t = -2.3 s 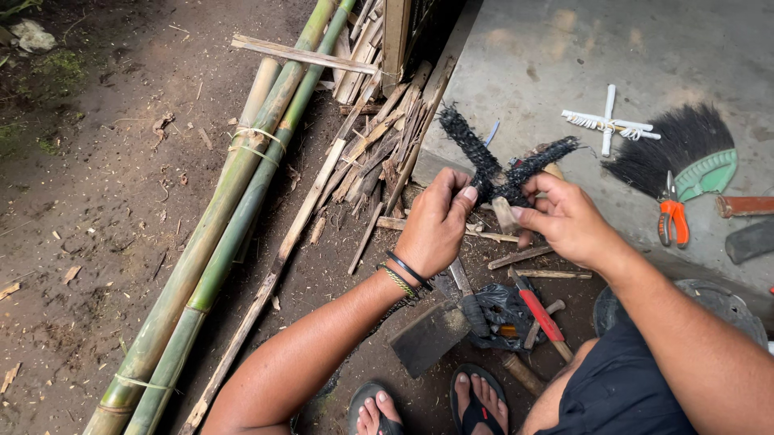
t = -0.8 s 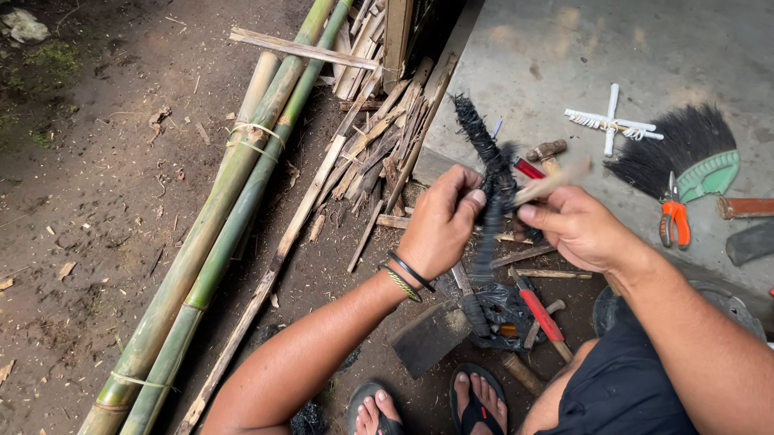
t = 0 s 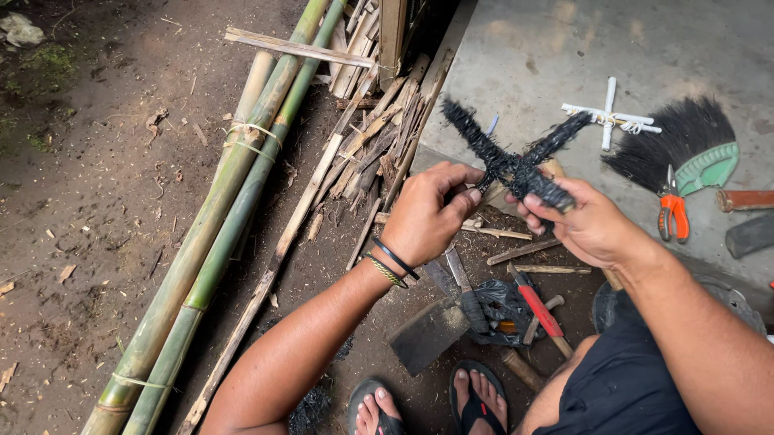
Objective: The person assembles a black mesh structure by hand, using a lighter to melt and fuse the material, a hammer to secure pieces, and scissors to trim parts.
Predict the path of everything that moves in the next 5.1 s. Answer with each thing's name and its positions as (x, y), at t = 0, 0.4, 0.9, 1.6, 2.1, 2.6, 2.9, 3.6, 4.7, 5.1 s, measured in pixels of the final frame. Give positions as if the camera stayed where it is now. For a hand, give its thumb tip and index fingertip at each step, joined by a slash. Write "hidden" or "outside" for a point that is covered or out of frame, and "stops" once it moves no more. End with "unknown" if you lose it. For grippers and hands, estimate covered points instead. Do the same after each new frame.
bamboo cross frame wrapped in black mesh: (510, 169) (515, 180) (519, 184) (505, 172) (512, 172) (518, 189) (519, 187) (501, 185) (513, 198) (520, 189)
long strip of black mesh netting: (312, 407) (315, 404) (318, 401) (325, 392) (329, 388) stops
left hand: (476, 194)/(481, 176) (477, 190)/(486, 173) (474, 192)/(481, 178) (479, 200)/(480, 188) (479, 201)/(485, 187) (474, 202)/(485, 186) (479, 200)/(483, 188) (479, 196)/(478, 192) (498, 210)/(496, 195) (478, 197)/(495, 184)
right hand: (532, 201)/(519, 200) (518, 211)/(509, 209) (544, 201)/(516, 194) (517, 206)/(521, 182) (529, 205)/(516, 189) (514, 215)/(515, 199) (521, 214)/(512, 200) (523, 210)/(521, 193) (525, 226)/(518, 220) (529, 214)/(513, 215)

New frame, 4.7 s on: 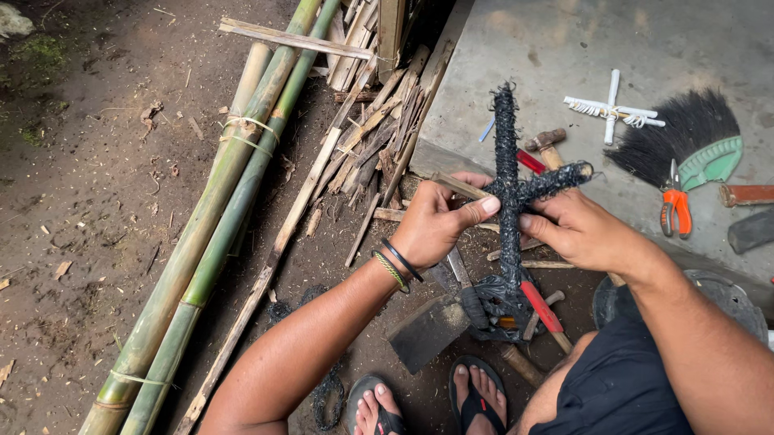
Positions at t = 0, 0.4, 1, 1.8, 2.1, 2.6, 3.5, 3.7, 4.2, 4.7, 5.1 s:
bamboo cross frame wrapped in black mesh: (509, 193) (517, 184) (508, 205) (520, 178) (525, 176) (527, 186) (504, 174) (502, 174) (517, 173) (516, 173) (511, 186)
long strip of black mesh netting: (327, 389) (327, 387) (330, 364) (330, 363) (301, 302) (306, 281) (286, 295) stops
left hand: (495, 206)/(493, 190) (474, 192)/(492, 179) (478, 221)/(491, 206) (481, 183)/(480, 183) (490, 193)/(489, 187) (481, 201)/(495, 186) (510, 204)/(484, 200) (495, 193)/(478, 187) (468, 174)/(480, 178) (482, 186)/(477, 193) (479, 191)/(476, 194)
right hand: (521, 221)/(514, 215) (526, 209)/(509, 210) (521, 228)/(518, 208) (545, 204)/(522, 215) (542, 201)/(525, 210) (561, 207)/(535, 203) (523, 209)/(520, 177) (543, 206)/(533, 177) (535, 199)/(512, 214) (533, 192)/(513, 202) (525, 201)/(519, 199)

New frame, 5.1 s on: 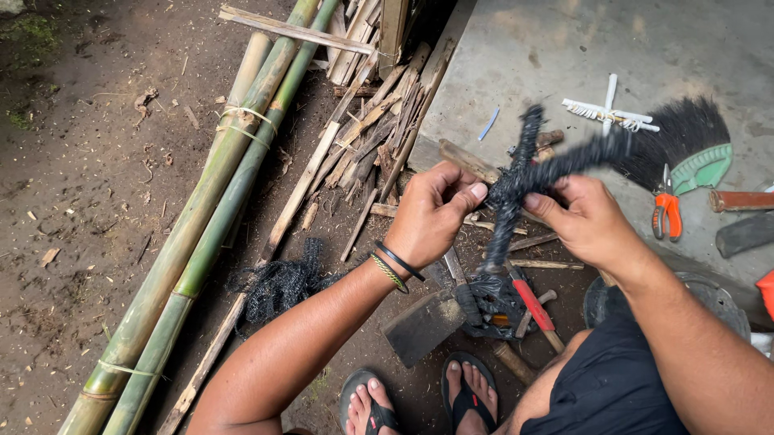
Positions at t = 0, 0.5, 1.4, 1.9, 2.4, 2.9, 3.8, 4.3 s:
bamboo cross frame wrapped in black mesh: (514, 185) (505, 191) (511, 184) (503, 193) (506, 182) (515, 184) (497, 192) (492, 181)
left hand: (482, 189)/(479, 191) (478, 187)/(469, 196) (496, 212)/(487, 217) (479, 210)/(481, 207) (474, 202)/(473, 206) (482, 201)/(469, 204) (479, 198)/(477, 199) (466, 188)/(466, 188)
right hand: (527, 200)/(521, 198) (529, 206)/(531, 191) (540, 199)/(543, 187) (534, 212)/(523, 197) (521, 216)/(519, 197) (544, 206)/(526, 214) (519, 213)/(529, 202) (521, 205)/(522, 187)

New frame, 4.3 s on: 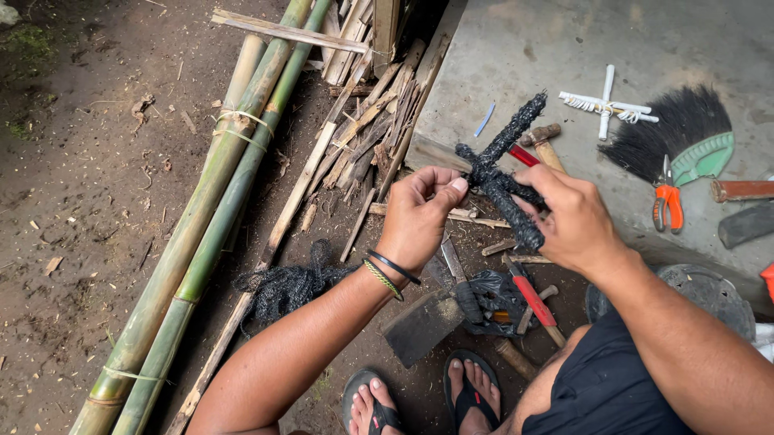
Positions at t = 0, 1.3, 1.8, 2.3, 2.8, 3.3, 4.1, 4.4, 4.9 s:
bamboo cross frame wrapped in black mesh: (490, 175) (496, 180) (492, 186) (525, 180) (533, 170) (528, 188) (525, 168) (501, 164) (480, 177)
long strip of black mesh netting: (288, 289) (290, 287) (289, 284) (275, 285) (269, 284) (267, 284) (287, 282) (304, 276) (324, 250)
left hand: (463, 183)/(464, 184) (466, 184)/(462, 190) (462, 184)/(457, 192) (441, 160)/(457, 170) (443, 166)/(459, 183) (477, 171)/(496, 173) (486, 180)/(483, 185) (464, 179)/(456, 184) (449, 171)/(442, 179)
right hand: (520, 200)/(521, 181) (515, 198)/(511, 186) (518, 211)/(513, 201) (545, 190)/(516, 198) (548, 199)/(521, 209) (548, 217)/(524, 236) (538, 198)/(520, 215) (527, 187)/(500, 203) (485, 201)/(479, 196)

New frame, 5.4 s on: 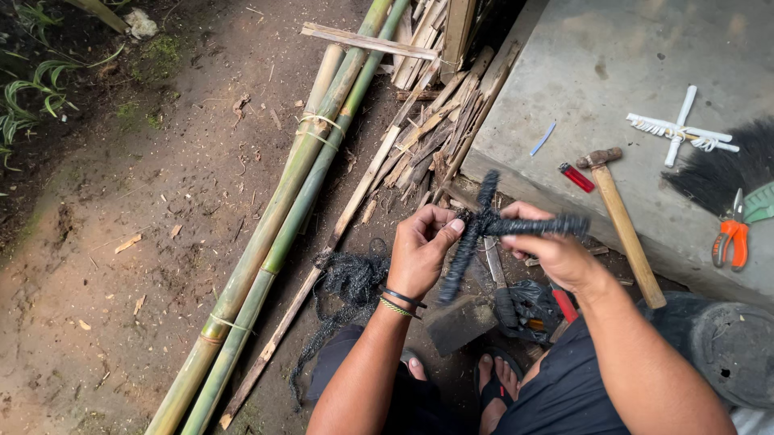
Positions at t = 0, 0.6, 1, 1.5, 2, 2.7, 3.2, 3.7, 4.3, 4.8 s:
bamboo cross frame wrapped in black mesh: (481, 224) (479, 207) (485, 214) (473, 225) (467, 226) (476, 216) (478, 230) (467, 230) (478, 221) (474, 238)
long strip of black mesh netting: (351, 282) (347, 282) (348, 284) (348, 286) (344, 289) (345, 294) stops
left hand: (459, 223)/(457, 226) (451, 225)/(447, 226) (447, 222)/(444, 229) (447, 223)/(446, 228) (447, 226)/(444, 231) (443, 223)/(441, 231) (442, 222)/(440, 232) (441, 223)/(440, 230) (443, 218)/(437, 232) (439, 213)/(436, 228)
right hand: (503, 237)/(499, 228) (492, 233)/(490, 218) (491, 240)/(488, 225) (487, 241)/(484, 234) (494, 242)/(490, 237) (489, 239)/(499, 226) (485, 243)/(486, 235) (488, 246)/(489, 235) (485, 245)/(487, 232) (495, 256)/(484, 256)

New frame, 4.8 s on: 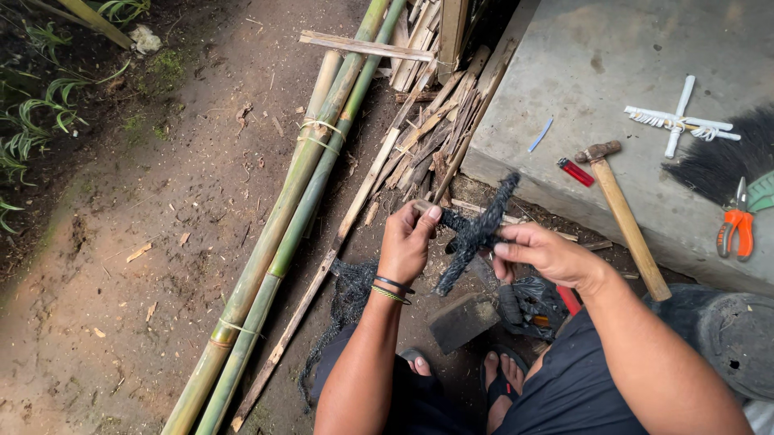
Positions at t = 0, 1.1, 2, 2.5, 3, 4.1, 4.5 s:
bamboo cross frame wrapped in black mesh: (475, 232) (468, 212) (470, 215) (464, 245) (467, 229) (467, 249) (461, 228)
long strip of black mesh netting: (351, 294) (345, 304) (342, 312) (338, 316) stops
left hand: (439, 208)/(437, 222) (432, 210)/(428, 215) (433, 219)/(426, 229) (436, 213)/(434, 219) (434, 214)/(424, 232) (436, 220)/(433, 229) (424, 210)/(421, 225)
right hand: (497, 249)/(486, 250) (486, 236)/(477, 232) (484, 236)/(484, 232) (482, 253)/(481, 253) (503, 236)/(492, 244) (487, 259)/(487, 276) (493, 237)/(484, 241)

